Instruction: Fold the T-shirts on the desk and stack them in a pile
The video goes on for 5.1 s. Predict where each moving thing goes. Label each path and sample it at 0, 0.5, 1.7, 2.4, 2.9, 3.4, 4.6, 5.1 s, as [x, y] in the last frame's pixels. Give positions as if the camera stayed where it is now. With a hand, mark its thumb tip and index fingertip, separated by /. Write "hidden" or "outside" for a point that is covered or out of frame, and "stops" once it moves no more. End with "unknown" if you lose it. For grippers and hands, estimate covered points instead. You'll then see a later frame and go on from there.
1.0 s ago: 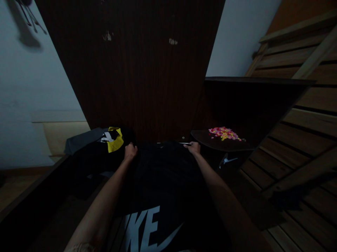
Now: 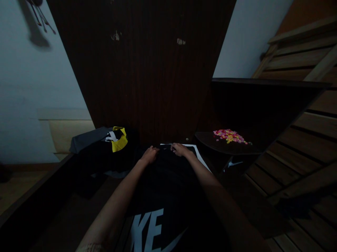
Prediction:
left hand: [157, 153]/[160, 152] [154, 151]/[155, 149] [152, 153]/[153, 149] [153, 165]/[150, 158] [138, 157]/[138, 151] unknown
right hand: [175, 152]/[171, 151] [173, 150]/[171, 149] [174, 152]/[174, 148] [178, 162]/[178, 155] [189, 155]/[192, 149] [188, 149]/[190, 151] [166, 138]/[165, 145] [167, 136]/[162, 127]

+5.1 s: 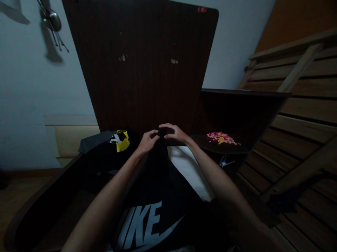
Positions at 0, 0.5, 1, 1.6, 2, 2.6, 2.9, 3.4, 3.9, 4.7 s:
black Nike T-shirt: [160, 197] [156, 196] [154, 197] [156, 193] [164, 185] [159, 187] [153, 187] [152, 179] [148, 178] [141, 181]
left hand: [159, 137]/[162, 135] [155, 131]/[158, 129] [152, 136]/[150, 134] [155, 157]/[158, 158] [157, 160]/[155, 158] [147, 166]/[148, 165] [141, 175]/[144, 175] [126, 182]/[131, 182] [102, 177]/[106, 176] [93, 173]/[90, 169]
right hand: [165, 137]/[160, 129] [158, 131]/[161, 131] [156, 134]/[158, 135] [163, 127]/[164, 127] [175, 122]/[176, 122] [182, 127]/[183, 126] [186, 127]/[186, 128] [195, 122]/[196, 122] [193, 136]/[194, 137] [187, 147]/[187, 149]

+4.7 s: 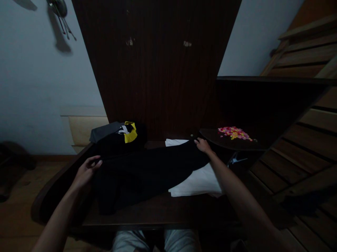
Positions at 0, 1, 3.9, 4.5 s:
black Nike T-shirt: [147, 172] [146, 173] [152, 179] [152, 181]
left hand: [103, 161]/[100, 157] [95, 162]/[95, 165] [105, 170]/[100, 174] [103, 175]/[97, 178]
right hand: [195, 141]/[194, 143] [199, 137]/[197, 137] [202, 159]/[200, 151] [210, 162]/[209, 162]

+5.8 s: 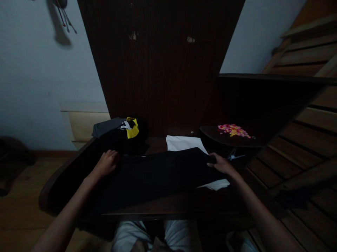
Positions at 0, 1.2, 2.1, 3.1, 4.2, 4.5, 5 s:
left hand: [118, 160]/[118, 161] [111, 153]/[107, 154] [107, 159]/[104, 166] [106, 165]/[100, 167] [130, 171]/[128, 160] [128, 171]/[128, 159] [128, 175]/[129, 164]
right hand: [208, 164]/[208, 157] [159, 157]/[162, 154] [166, 154]/[169, 153] [171, 150]/[171, 152] [185, 154]/[184, 149] [184, 153]/[184, 147] [182, 154]/[182, 148]

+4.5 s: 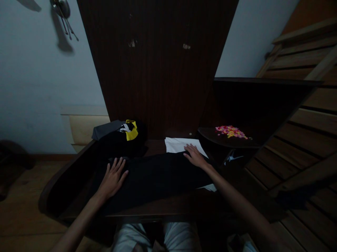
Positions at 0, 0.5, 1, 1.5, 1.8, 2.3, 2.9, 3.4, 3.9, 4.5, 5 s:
black Nike T-shirt: [153, 177] [154, 177] [152, 177] [149, 176] [149, 176] [148, 177] [150, 179] [152, 179] [171, 172] [173, 170] [177, 167]
left hand: [127, 173]/[127, 161] [128, 177]/[128, 166] [140, 186]/[144, 181] [138, 186]/[141, 189] [137, 182]/[137, 186] [109, 173]/[100, 169] [105, 156]/[96, 146] [126, 149]/[120, 135] [175, 147]/[168, 134] [161, 192]/[174, 177] [146, 189]/[159, 176]
right hand: [183, 154]/[182, 149] [181, 156]/[181, 149] [154, 175]/[151, 169] [155, 184]/[153, 185] [153, 184]/[154, 185] [148, 184]/[144, 176] [143, 178]/[140, 168] [144, 157]/[137, 159] [176, 150]/[174, 145] [184, 162]/[178, 151] [193, 157]/[187, 144]

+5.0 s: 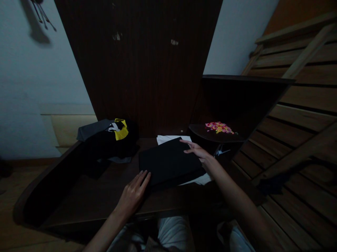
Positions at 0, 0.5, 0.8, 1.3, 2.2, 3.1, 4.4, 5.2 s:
black Nike T-shirt: [168, 165] [170, 167] [171, 167] [171, 167] [172, 168] [182, 160] [181, 161] [184, 156]
left hand: [138, 189]/[151, 174] [145, 194]/[161, 185] [152, 198]/[163, 187] [170, 172]/[168, 160] [153, 166]/[151, 163] [169, 139]/[169, 136] [164, 144]/[162, 144] [167, 138]/[166, 131]
right hand: [184, 153]/[179, 141] [190, 159]/[184, 149] [191, 159]/[188, 150] [167, 164]/[164, 155] [184, 154]/[186, 153] [199, 172]/[200, 175] [195, 157]/[196, 157] [197, 154]/[195, 149]

